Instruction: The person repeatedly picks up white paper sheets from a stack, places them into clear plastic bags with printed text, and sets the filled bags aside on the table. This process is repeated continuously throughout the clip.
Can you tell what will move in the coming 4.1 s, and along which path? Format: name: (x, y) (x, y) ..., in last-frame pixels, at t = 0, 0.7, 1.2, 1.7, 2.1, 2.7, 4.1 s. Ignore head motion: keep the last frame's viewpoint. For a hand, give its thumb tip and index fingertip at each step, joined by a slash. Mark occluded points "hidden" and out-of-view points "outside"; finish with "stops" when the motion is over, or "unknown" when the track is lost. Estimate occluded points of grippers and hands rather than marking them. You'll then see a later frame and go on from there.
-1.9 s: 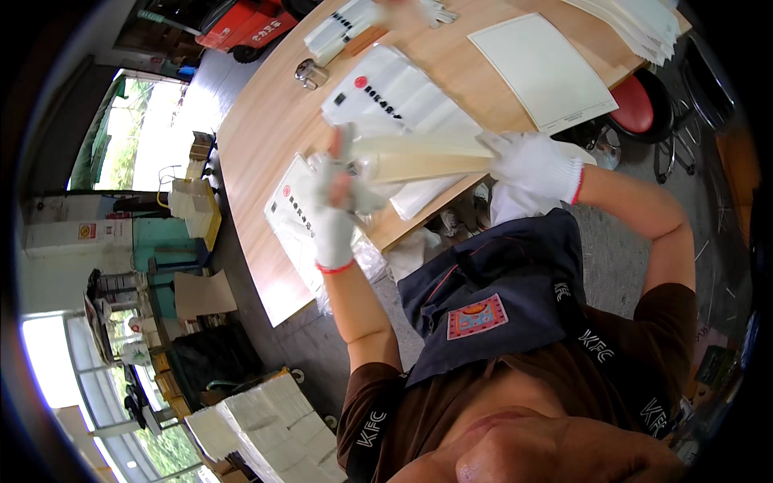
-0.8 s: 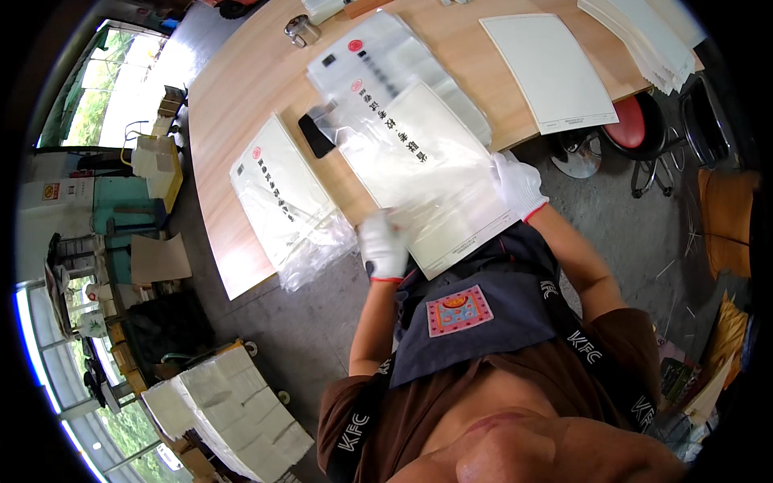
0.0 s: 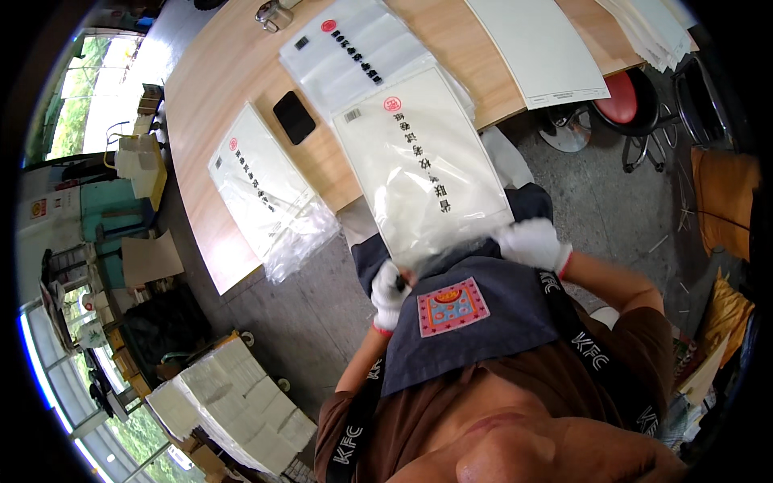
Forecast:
white paper sheets: (420, 167) (388, 136) (253, 172) (257, 179) stops
clear printed plastic bag: (423, 175) (393, 149) (261, 184) (264, 190) stops
white paper sheets: (537, 45) (537, 45) (537, 45) (537, 45) (537, 45) (537, 45) (526, 82)
clear printed plastic bag: (360, 54) (360, 54) (360, 54) (360, 54) (381, 74) (389, 71) (408, 106)
left hand: (410, 277)/(402, 279) (364, 203)/(348, 190) (256, 241)/(243, 235) (336, 158)/(327, 146) (393, 109)/(392, 107) (326, 69)/(323, 53) (481, 98)/(483, 96)
right hand: (507, 237)/(517, 239) (470, 174)/(467, 177) (306, 184)/(316, 186) (389, 223)/(390, 225) (415, 193)/(417, 198) (437, 110)/(441, 115) (514, 149)/(514, 122)

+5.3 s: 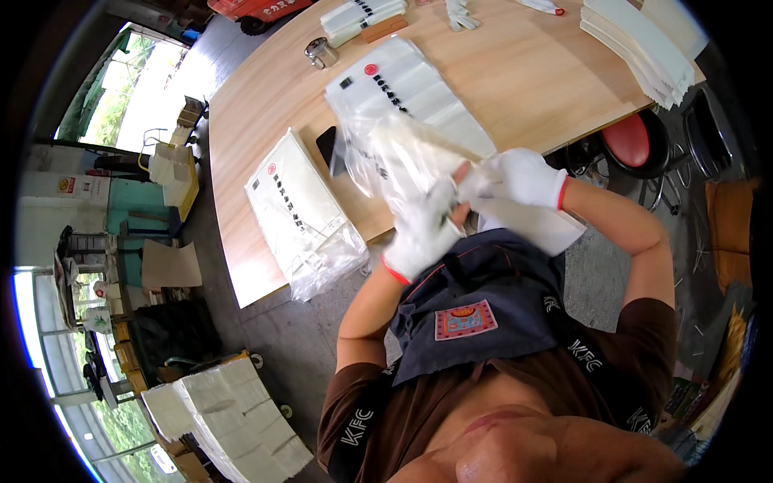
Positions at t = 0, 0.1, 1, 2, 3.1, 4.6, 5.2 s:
white paper sheets: (465, 179) (470, 184) (441, 193) (432, 177) (295, 197) stops
clear printed plastic bag: (396, 163) (401, 137) (422, 172) (435, 189) (304, 210) (298, 209) (298, 209)
fanned stack of white paper: (636, 48) (636, 48) (636, 48) (636, 48) (636, 48) (636, 48) (636, 67)
left hand: (450, 207)/(452, 168) (455, 237)/(460, 210) (423, 251)/(420, 247) (407, 245)/(394, 238) (294, 254)/(277, 242) (562, 92)/(566, 98) (591, 33)/(594, 40)
right hand: (487, 189)/(490, 177) (482, 176)/(479, 170) (506, 204)/(512, 194) (512, 206)/(510, 202) (414, 250)/(413, 252) (611, 206)/(607, 204) (689, 102)/(682, 97)

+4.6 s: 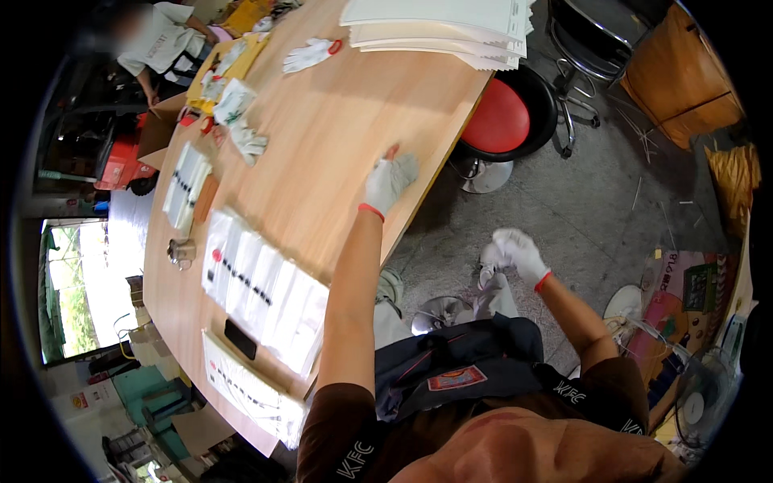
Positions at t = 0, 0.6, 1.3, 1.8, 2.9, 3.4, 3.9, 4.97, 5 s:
fanned stack of white paper: (441, 27) (450, 45) (422, 76) (357, 144) (349, 152) stops
left hand: (383, 149)/(396, 144) (383, 40)/(394, 42) (346, 81)/(359, 77) (302, 171)/(309, 162) (422, 397)/(413, 386) (416, 397)/(413, 389) (367, 401)/(365, 397) (325, 354)/(322, 346) (320, 344)/(316, 337)
right hand: (501, 236)/(498, 234) (546, 22)/(534, 21) (534, 73)/(521, 75) (489, 148)/(491, 146) (336, 288)/(324, 273) (338, 284)/(327, 272) (326, 284)/(316, 276) (441, 355)/(452, 343) (439, 352)/(451, 339)

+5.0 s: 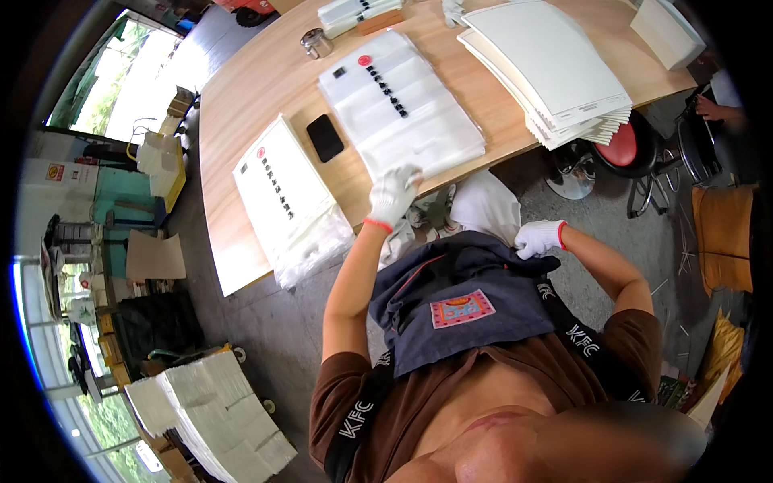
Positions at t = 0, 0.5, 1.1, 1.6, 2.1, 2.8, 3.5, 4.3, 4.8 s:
clear printed plastic bag: (401, 109) (398, 112) (402, 121) (401, 129) (421, 120) (401, 141) (348, 144) (408, 147) (430, 185)
white paper sheets: hidden hidden hidden hidden (567, 54) (523, 116) (430, 146) (421, 154) (431, 188)
left hand: (416, 185)/(413, 178) (413, 139)/(416, 140) (413, 107)/(416, 96) (476, 171)/(482, 163) (508, 120)/(513, 117) (504, 190)/(498, 142) (414, 161)/(413, 122) (457, 196)/(459, 193) (414, 288)/(410, 290)
right hand: (518, 254)/(529, 251) (464, 164)/(463, 170) (444, 141)/(447, 153) (463, 167)/(459, 155) (561, 125)/(560, 114) (518, 168)/(518, 146) (492, 170)/(502, 158) (469, 204)/(473, 183) (517, 248)/(524, 246)

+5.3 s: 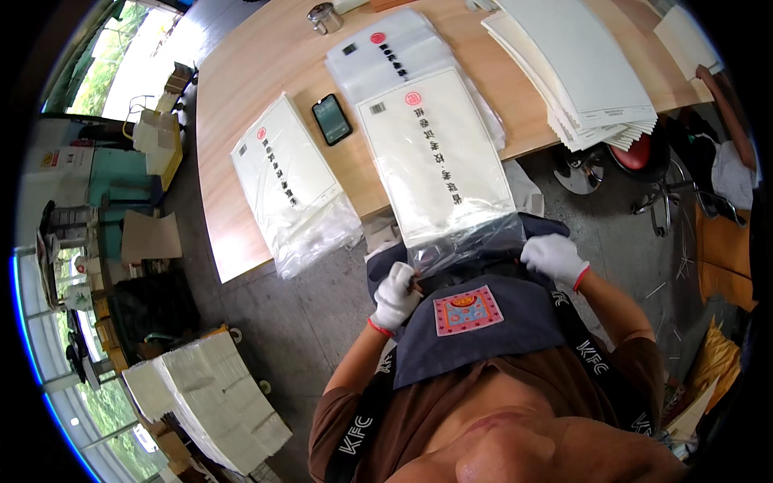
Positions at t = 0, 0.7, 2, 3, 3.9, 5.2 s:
clear printed plastic bag: (438, 169) (307, 169) (290, 181) stops
white paper sheets: (435, 157) (300, 152) (283, 168) stops
clear printed plastic bag: (393, 51) (393, 51) (427, 90) (492, 108) (463, 101) (392, 104)
white paper sheets: hidden hidden (583, 57) (583, 57) (531, 125) (450, 137)
left hand: (411, 273)/(410, 269) (279, 224)/(265, 208) (426, 106)/(423, 112) (479, 135)/(482, 128) (476, 132)/(476, 106) (496, 163)/(505, 148)
right hand: (531, 243)/(533, 248) (382, 175)/(381, 177) (443, 112)/(438, 118) (538, 143)/(531, 132) (575, 159)/(569, 143) (472, 173)/(471, 150)

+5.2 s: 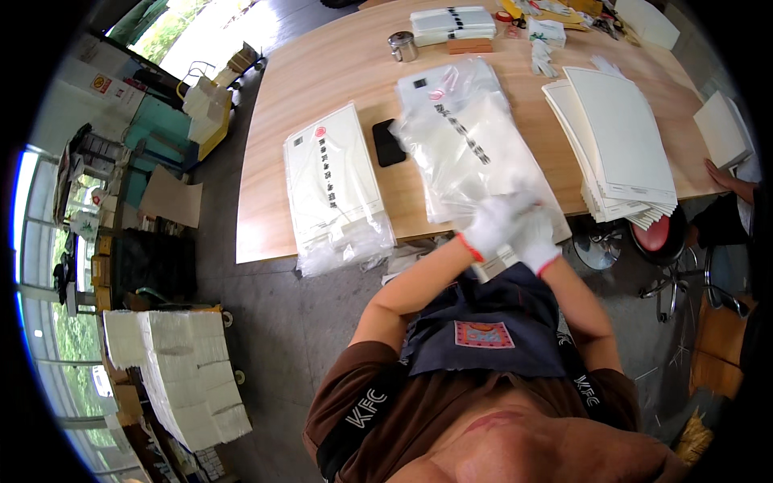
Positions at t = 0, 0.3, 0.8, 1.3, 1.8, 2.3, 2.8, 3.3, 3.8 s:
clear printed plastic bag: (465, 145) (467, 190) (482, 232) (487, 198) (346, 171) (347, 180) (374, 184) stops
white paper sheets: (495, 187) (476, 220) (481, 227) (484, 189) (342, 157) (342, 170) (356, 172) stops
clear printed plastic bag: (449, 85) (449, 85) (449, 85) (449, 85) (449, 85) (449, 85) (472, 142) (482, 145) (507, 173)
left hand: (528, 219)/(539, 207) (483, 268)/(487, 260) (433, 322)/(425, 324) (423, 263)/(416, 259) (305, 222)/(294, 213) (333, 210)/(318, 191) (478, 179)/(478, 177) (457, 110)/(456, 98) (537, 246)/(551, 240)
right hand: (504, 224)/(509, 204) (534, 234)/(542, 226) (527, 324)/(536, 327) (546, 255)/(544, 257) (405, 207)/(405, 210) (416, 265)/(414, 265) (478, 244)/(475, 246) (511, 184)/(513, 198) (497, 189)/(500, 185)

